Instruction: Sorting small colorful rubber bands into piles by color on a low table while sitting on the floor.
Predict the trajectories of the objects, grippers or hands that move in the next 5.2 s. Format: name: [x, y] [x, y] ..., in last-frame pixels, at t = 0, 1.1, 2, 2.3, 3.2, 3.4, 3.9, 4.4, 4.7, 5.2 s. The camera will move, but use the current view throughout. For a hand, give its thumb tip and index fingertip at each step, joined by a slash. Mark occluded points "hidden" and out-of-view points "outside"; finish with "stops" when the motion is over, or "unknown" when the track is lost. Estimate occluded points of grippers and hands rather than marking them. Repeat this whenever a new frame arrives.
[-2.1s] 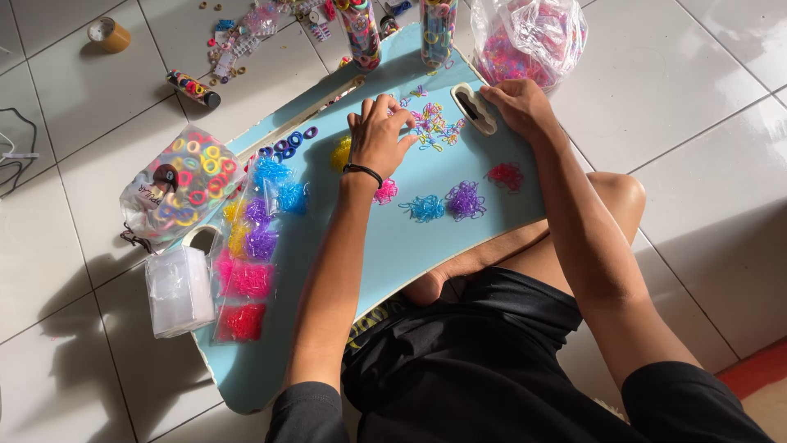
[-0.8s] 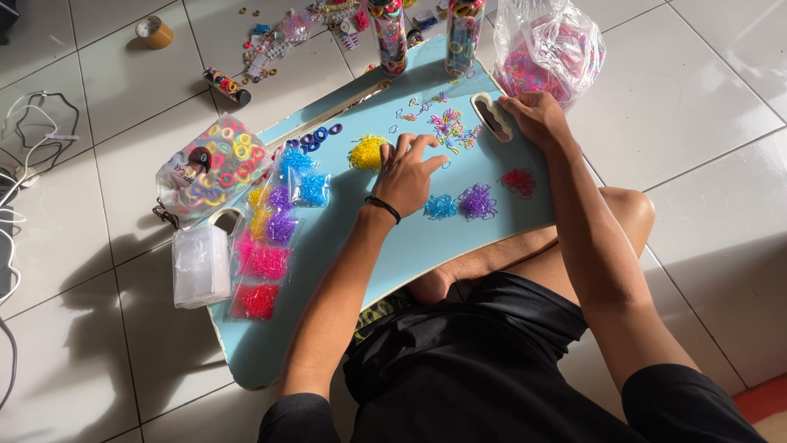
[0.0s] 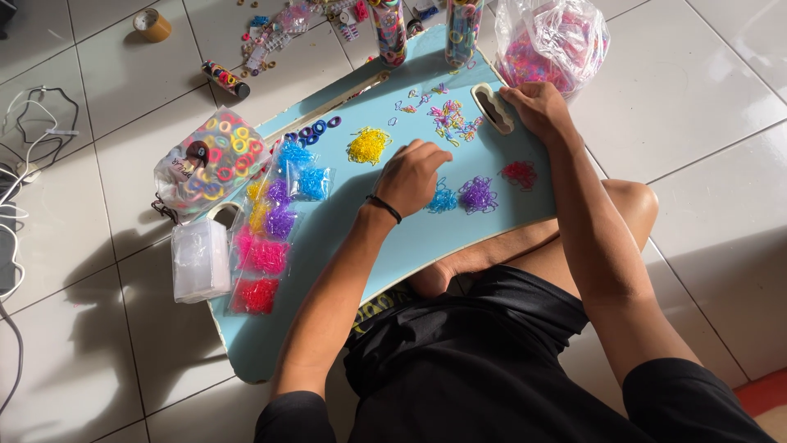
left hand: [428, 167]/[449, 158] [406, 178]/[433, 175] [424, 191]/[454, 182] [421, 161]/[453, 146] [423, 136]/[447, 126] [414, 129]/[441, 115] [421, 143]/[446, 138] [410, 143]/[432, 136] [408, 145]/[434, 136] [437, 143]/[438, 140]

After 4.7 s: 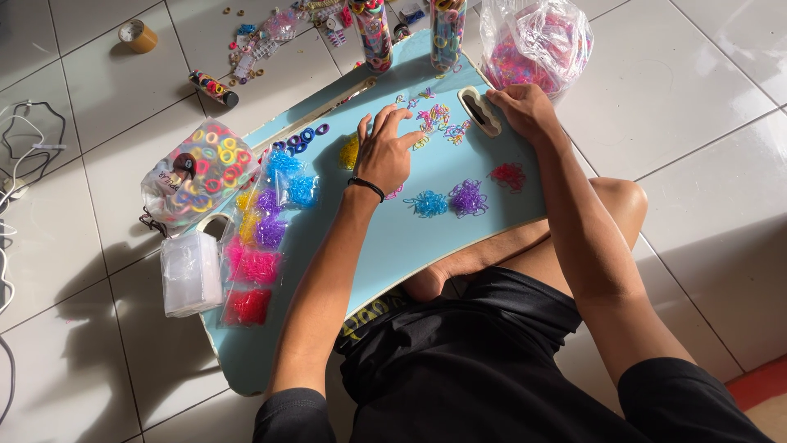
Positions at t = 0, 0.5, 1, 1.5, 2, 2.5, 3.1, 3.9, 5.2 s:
left hand: [396, 148]/[421, 139] [425, 146]/[425, 142] [422, 143]/[426, 141] [421, 134]/[418, 135] [423, 141]/[419, 141] [409, 143]/[411, 139] [386, 140]/[389, 142] [382, 149]/[382, 148] [390, 115]/[388, 115]
right hand: [489, 92]/[511, 112] [489, 91]/[506, 113] [490, 91]/[510, 113] [490, 93]/[495, 106] stops

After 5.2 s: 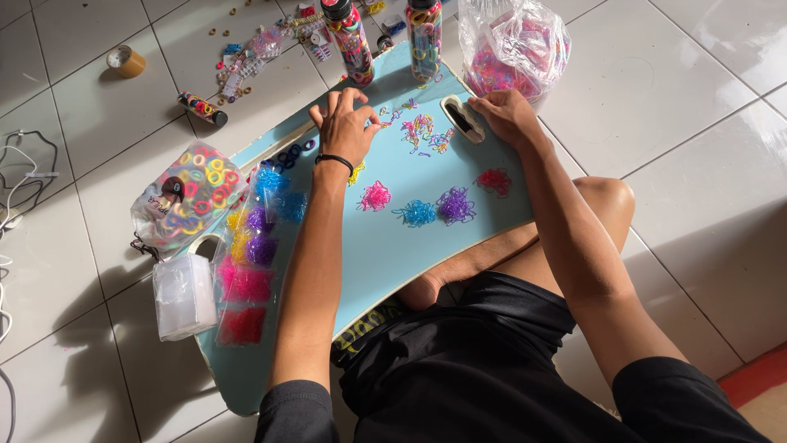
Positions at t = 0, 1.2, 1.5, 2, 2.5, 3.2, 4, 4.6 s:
left hand: [374, 126]/[372, 126] [378, 128]/[376, 128] [381, 127]/[375, 129] [370, 127]/[367, 123] [338, 159]/[332, 156] [379, 109]/[383, 103] [347, 134]/[350, 130] [353, 157]/[352, 143]

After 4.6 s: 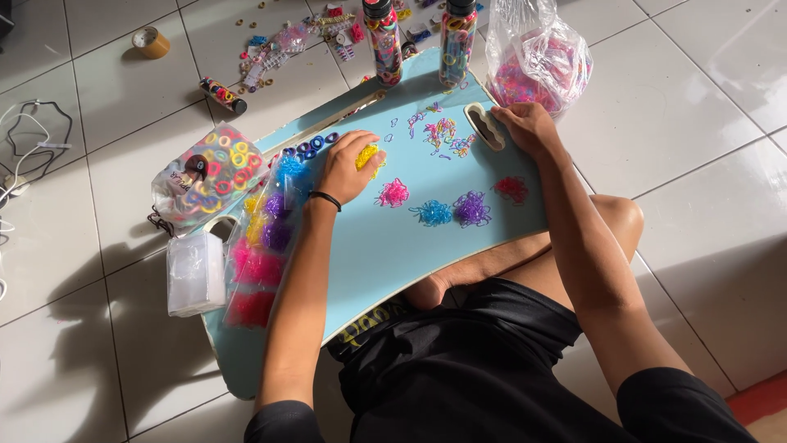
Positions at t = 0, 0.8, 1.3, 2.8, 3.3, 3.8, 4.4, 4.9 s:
left hand: [379, 153]/[379, 139] [375, 156]/[374, 139] [374, 154]/[374, 134] [374, 154]/[371, 132] [374, 154]/[371, 132] [372, 153]/[371, 131] [361, 146]/[370, 129] [348, 145]/[355, 125]
right hand: [497, 109]/[500, 122] [473, 137]/[470, 128] [474, 128]/[476, 128] [469, 130]/[464, 129] [476, 115]/[472, 112] [475, 145]/[473, 141] [453, 186]/[451, 174] [376, 150]/[367, 148]

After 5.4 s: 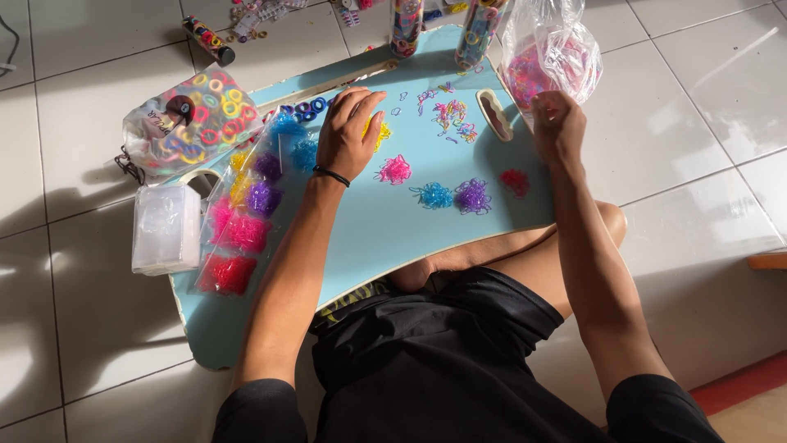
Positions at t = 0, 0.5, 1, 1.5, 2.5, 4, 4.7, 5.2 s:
left hand: [379, 111]/[382, 95] [436, 120]/[437, 115] [442, 113]/[440, 114] [443, 126]/[441, 124] [398, 122]/[396, 121] [370, 132]/[370, 130] [375, 116]/[378, 114] [375, 119]/[381, 116]
right hand: [539, 101]/[534, 99] [521, 108]/[526, 109] [523, 111]/[528, 110] [523, 111]/[527, 111] [524, 110]/[526, 113] [526, 113]/[524, 115] stops

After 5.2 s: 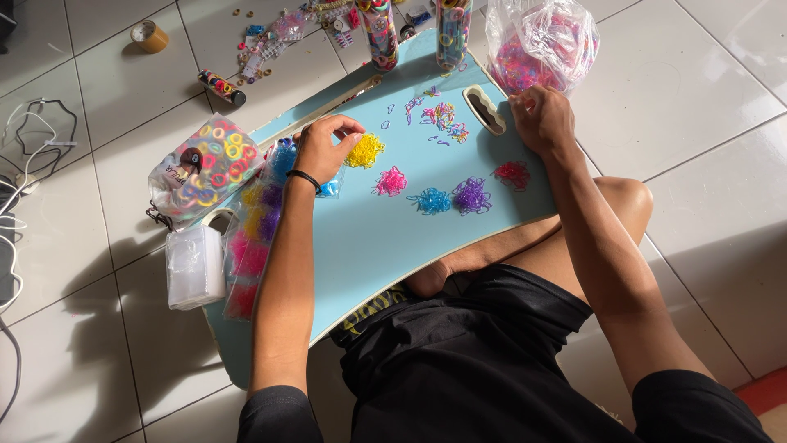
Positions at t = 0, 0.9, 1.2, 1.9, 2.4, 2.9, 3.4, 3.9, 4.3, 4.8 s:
small clear packet of blue rubber bands: [327, 187] [327, 187] [327, 187] [327, 187] [318, 174] [296, 169] [307, 177] [300, 176] stops
left hand: [360, 136]/[365, 133] [408, 148]/[409, 144] [458, 173]/[457, 171] [337, 168]/[332, 150] [330, 185]/[296, 165] [304, 182]/[277, 147] [311, 179]/[284, 152] [374, 147]/[370, 134] [383, 121]/[380, 122] [384, 103]/[384, 108]

